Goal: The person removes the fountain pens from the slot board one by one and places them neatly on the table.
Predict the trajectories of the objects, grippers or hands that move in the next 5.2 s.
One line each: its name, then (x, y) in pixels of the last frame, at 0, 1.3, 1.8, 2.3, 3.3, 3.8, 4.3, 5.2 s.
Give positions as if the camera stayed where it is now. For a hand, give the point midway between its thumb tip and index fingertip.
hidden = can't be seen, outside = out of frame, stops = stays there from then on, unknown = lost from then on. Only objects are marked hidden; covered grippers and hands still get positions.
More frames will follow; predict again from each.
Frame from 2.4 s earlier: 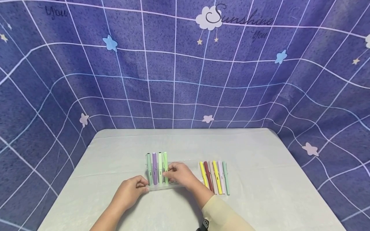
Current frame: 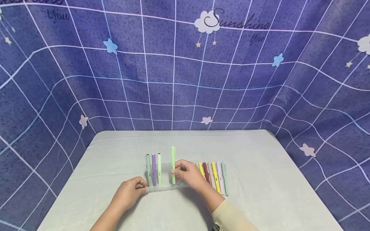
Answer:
lime green fountain pen: (173, 166) (196, 168) (211, 168) (228, 171) (230, 179) stops
right hand: (169, 171) (190, 172) (206, 172) (223, 175) (226, 180) (226, 179) (213, 164) (158, 172)

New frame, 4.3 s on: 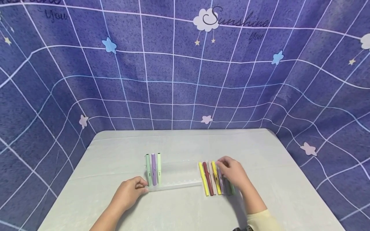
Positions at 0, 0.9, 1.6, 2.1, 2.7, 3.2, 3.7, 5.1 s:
pale mint-white fountain pen: (159, 169) (159, 169) (159, 169) (161, 167) (172, 169) (180, 169) (190, 169) (228, 169)
right hand: (212, 163) (157, 171) (154, 176) (157, 173) (167, 174) (175, 174) (184, 173) (223, 172)

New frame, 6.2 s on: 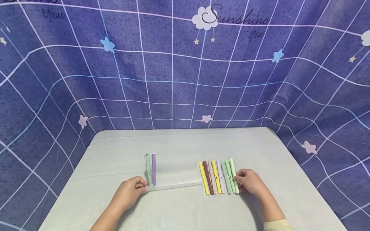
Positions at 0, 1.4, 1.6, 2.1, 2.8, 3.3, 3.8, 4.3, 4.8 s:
purple fountain pen: (154, 169) (154, 169) (154, 169) (154, 169) (154, 169) (155, 169) (160, 169) (170, 169) (179, 168)
right hand: (231, 178) (205, 169) (188, 169) (160, 173) (149, 175) (150, 175) (155, 174) (164, 173) (174, 172)

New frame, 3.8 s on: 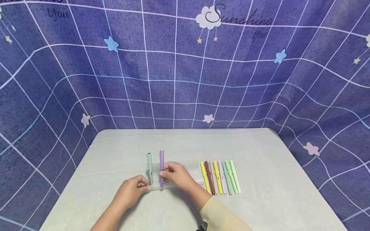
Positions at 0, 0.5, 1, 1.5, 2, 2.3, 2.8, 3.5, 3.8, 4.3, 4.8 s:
purple fountain pen: (162, 168) (171, 168) (181, 168) (191, 167) (205, 166) (211, 167) (228, 167) (243, 174) (242, 176) stops
right hand: (157, 173) (166, 173) (176, 171) (186, 170) (199, 170) (205, 170) (223, 169) (239, 178) stops

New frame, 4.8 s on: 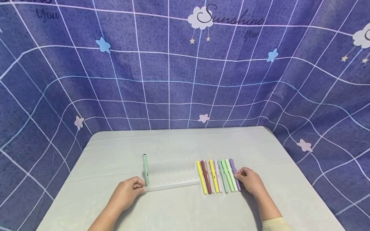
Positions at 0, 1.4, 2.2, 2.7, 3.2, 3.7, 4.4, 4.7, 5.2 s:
sage green fountain pen: (146, 170) (146, 170) (146, 170) (146, 170) (147, 170) (147, 170) (156, 171) (161, 172) (169, 170)
right hand: (233, 176) (173, 170) (148, 173) (143, 174) (142, 176) (142, 174) (151, 174) (156, 174) (164, 172)

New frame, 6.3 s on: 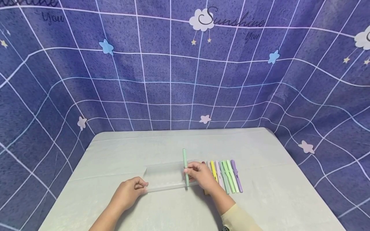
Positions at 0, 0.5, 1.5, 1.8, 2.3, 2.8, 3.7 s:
sage green fountain pen: (186, 168) (193, 167) (214, 166) (219, 167) (227, 170) (239, 170) (242, 175)
right hand: (181, 170) (188, 169) (209, 167) (215, 168) (222, 170) (233, 170) (238, 176)

